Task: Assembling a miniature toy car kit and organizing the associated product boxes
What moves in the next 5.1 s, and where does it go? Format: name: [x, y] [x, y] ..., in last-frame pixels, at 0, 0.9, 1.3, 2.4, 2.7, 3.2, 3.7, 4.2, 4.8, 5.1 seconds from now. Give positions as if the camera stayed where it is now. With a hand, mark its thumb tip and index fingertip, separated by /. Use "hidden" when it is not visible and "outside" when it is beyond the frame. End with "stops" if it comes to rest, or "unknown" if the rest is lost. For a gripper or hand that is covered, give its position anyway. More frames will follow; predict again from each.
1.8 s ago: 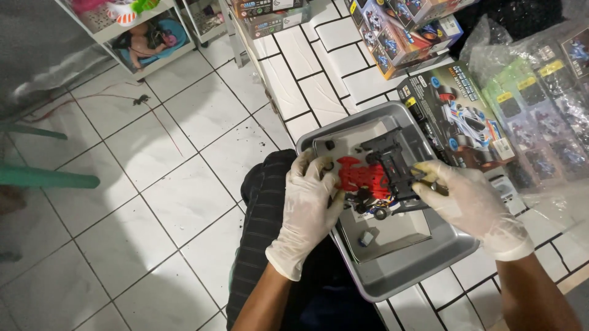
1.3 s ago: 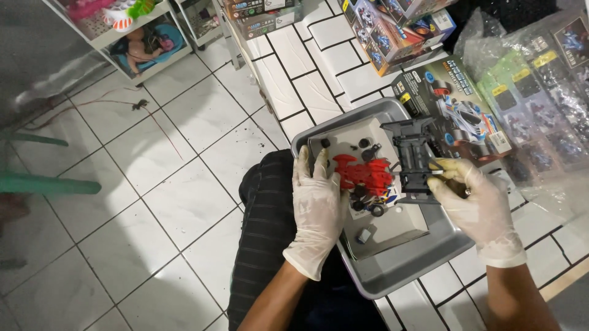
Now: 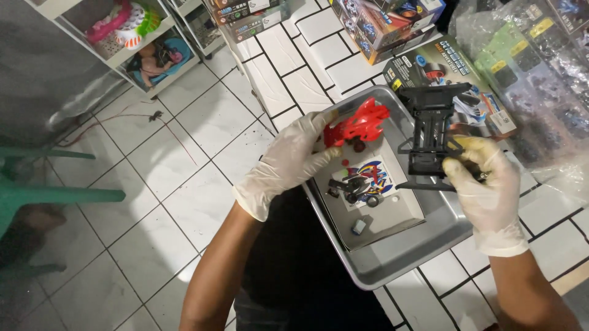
black toy car chassis: [430, 136] [378, 178] [377, 176] [370, 169] [373, 161] [390, 174] stops
red toy car body shell: [357, 125] [348, 130] [357, 135] [345, 166] [355, 170] [347, 171] [361, 165] stops
plain cardboard box base with kit parts: [366, 184] [366, 184] [366, 184] [366, 184] [366, 184] [366, 184] [366, 184] [367, 157] [319, 116] [286, 97]
box lid with blue race car picture: hidden hidden hidden hidden hidden hidden [342, 218] [336, 192] [293, 157] [267, 148]
left hand: [338, 154]/[337, 112] [324, 155]/[346, 139] [337, 172]/[348, 143] [323, 167]/[340, 151] [330, 180]/[339, 178] [334, 179]/[341, 178] [313, 159]/[298, 126] [344, 167]/[317, 136] [292, 130]/[276, 104] [253, 118]/[248, 105]
right hand: [451, 170]/[456, 145] [406, 192]/[402, 174] [401, 198]/[397, 179] [398, 199]/[395, 176] [406, 190]/[396, 161] [409, 179]/[416, 163] [422, 169]/[421, 157] [424, 157]/[424, 147] [432, 149]/[422, 145] [427, 153]/[436, 144]

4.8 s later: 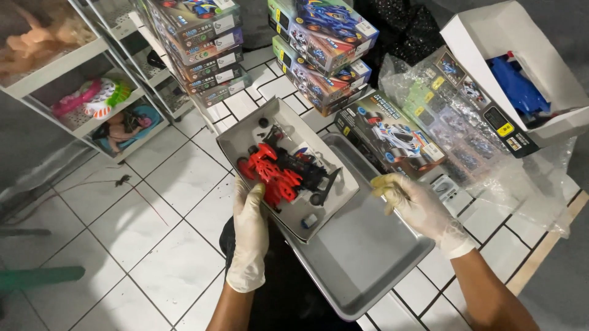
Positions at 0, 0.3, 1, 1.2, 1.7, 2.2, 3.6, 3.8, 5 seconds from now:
plain cardboard box base with kit parts: [287, 168] [256, 153] [293, 167] [317, 182] [340, 192] [336, 197] [359, 213] [361, 216] [350, 215]
box lid with blue race car picture: [267, 207] [244, 200] [271, 213] [294, 232] [324, 240] [322, 245] [327, 248] [328, 249] [320, 245]
left hand: [265, 183]/[249, 161] [229, 174]/[224, 162] [265, 176]/[259, 164] [293, 182]/[281, 162] [315, 197]/[292, 176] [318, 194]/[282, 166] [317, 210]/[311, 179] [320, 212]/[315, 179] [308, 201]/[298, 174]
right hand: [386, 188]/[378, 185] [385, 191]/[391, 182] [382, 190]/[377, 181] [371, 200]/[378, 181] [381, 189]/[389, 180] [373, 197]/[381, 190] [384, 188]/[395, 178] [389, 186]/[399, 177] [404, 165]/[396, 141]

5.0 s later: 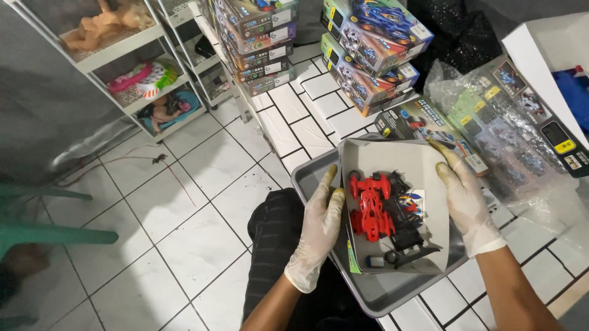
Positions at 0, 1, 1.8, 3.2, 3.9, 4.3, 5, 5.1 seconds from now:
plain cardboard box base with kit parts: [396, 206] [388, 198] [406, 215] [392, 270] hidden hidden [372, 217] [370, 216]
box lid with blue race car picture: [350, 239] [341, 207] [252, 132] [388, 207] [386, 218] [383, 190] [380, 160] [376, 160]
left hand: [341, 194]/[332, 168] [337, 181]/[331, 161] [251, 198]/[205, 167] [348, 173]/[332, 146] [357, 208]/[331, 167] [354, 199]/[332, 171] [341, 208]/[331, 177] [340, 207]/[329, 177]
right hand: [440, 170]/[434, 146] [430, 139]/[421, 137] [421, 147]/[420, 145] [420, 207]/[420, 187] [415, 227]/[418, 205] [419, 203]/[420, 185] [421, 192]/[411, 174] [418, 195]/[413, 178]

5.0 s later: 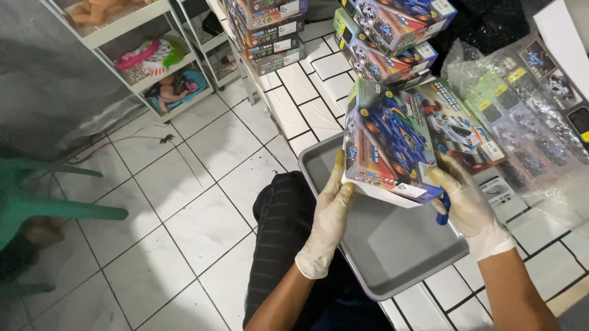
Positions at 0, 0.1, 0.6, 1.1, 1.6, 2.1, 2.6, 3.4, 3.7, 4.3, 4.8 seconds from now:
plain cardboard box base with kit parts: [382, 198] [380, 196] [382, 199] [379, 200] [376, 196] [350, 184] [348, 179] hidden hidden hidden hidden
box lid with blue race car picture: [393, 140] [390, 139] [394, 141] [396, 142] [387, 140] [380, 141] [386, 142] [379, 143] [375, 144] [405, 163] [398, 185]
blue-handled screwdriver: [443, 210] [442, 213] [447, 213] [447, 217] [437, 216] [425, 222] [418, 228] [421, 226] [421, 228] [437, 218] hidden
left hand: [351, 186]/[342, 155] [350, 186]/[339, 155] [351, 187]/[342, 157] [350, 184]/[341, 157] [353, 193]/[350, 164] [385, 197]/[358, 172] [384, 191]/[363, 174] [384, 199]/[365, 172] [375, 189]/[363, 171] [373, 193]/[344, 172] [372, 189]/[359, 171]
right hand: [434, 174]/[424, 156] [431, 177]/[425, 160] [443, 171]/[425, 161] [439, 172]/[429, 162] [426, 176]/[421, 163] [415, 173]/[415, 167] [413, 179]/[414, 170] [411, 175]/[413, 165] [399, 185]/[413, 167] [437, 173]/[439, 167] [431, 176]/[425, 165]

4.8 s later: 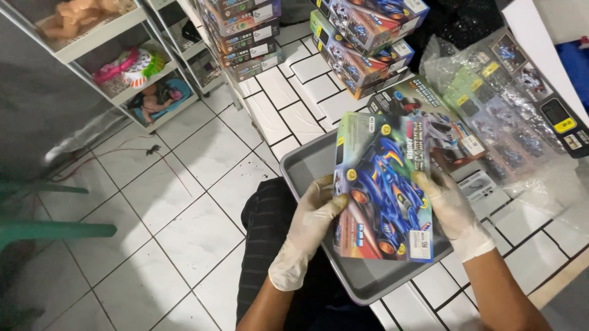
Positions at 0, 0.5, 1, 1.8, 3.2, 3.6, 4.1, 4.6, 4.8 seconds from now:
box lid with blue race car picture: [384, 187] [317, 143] [303, 138] [323, 140] [418, 109] stops
box lid with blue race car picture: [373, 16] [373, 16] [373, 16] [373, 16] outside outside outside outside outside
blue-handled screwdriver: hidden hidden hidden hidden hidden hidden [440, 32] [430, 26] [430, 18]
left hand: [351, 197]/[340, 178] [292, 173]/[283, 162] [276, 171]/[272, 157] [291, 166]/[284, 151] [334, 9]/[321, 18] outside/[341, 4] outside/[335, 0] outside outside
right hand: [412, 179]/[406, 168] [426, 174]/[437, 151] [439, 164]/[444, 149] [447, 172]/[449, 159] [389, 33]/[404, 19] outside outside/[414, 8] outside outside

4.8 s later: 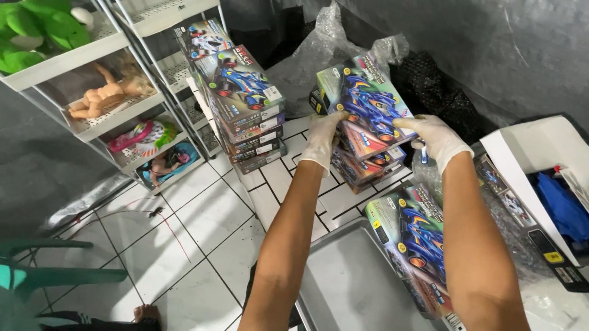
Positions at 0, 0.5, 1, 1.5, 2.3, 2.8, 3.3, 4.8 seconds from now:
box lid with blue race car picture: [368, 104] [367, 103] [372, 108] [367, 107] [369, 110] [374, 94] [378, 81] [364, 105]
blue-handled screwdriver: [424, 154] [427, 152] [430, 156] [428, 152] [427, 156] [433, 145] [441, 145] hidden
left hand: [354, 113]/[339, 117] [342, 113]/[340, 118] [278, 119]/[250, 85] [311, 141]/[299, 118] [362, 125]/[352, 132] [356, 101]/[343, 113] [355, 100]/[350, 106] [346, 126]/[341, 132]
right hand: [390, 121]/[402, 124] [399, 121]/[402, 126] [403, 121]/[411, 137] [399, 122]/[409, 137] [392, 121]/[404, 131] [406, 99]/[413, 119] [416, 89]/[415, 112] [396, 117]/[410, 122]

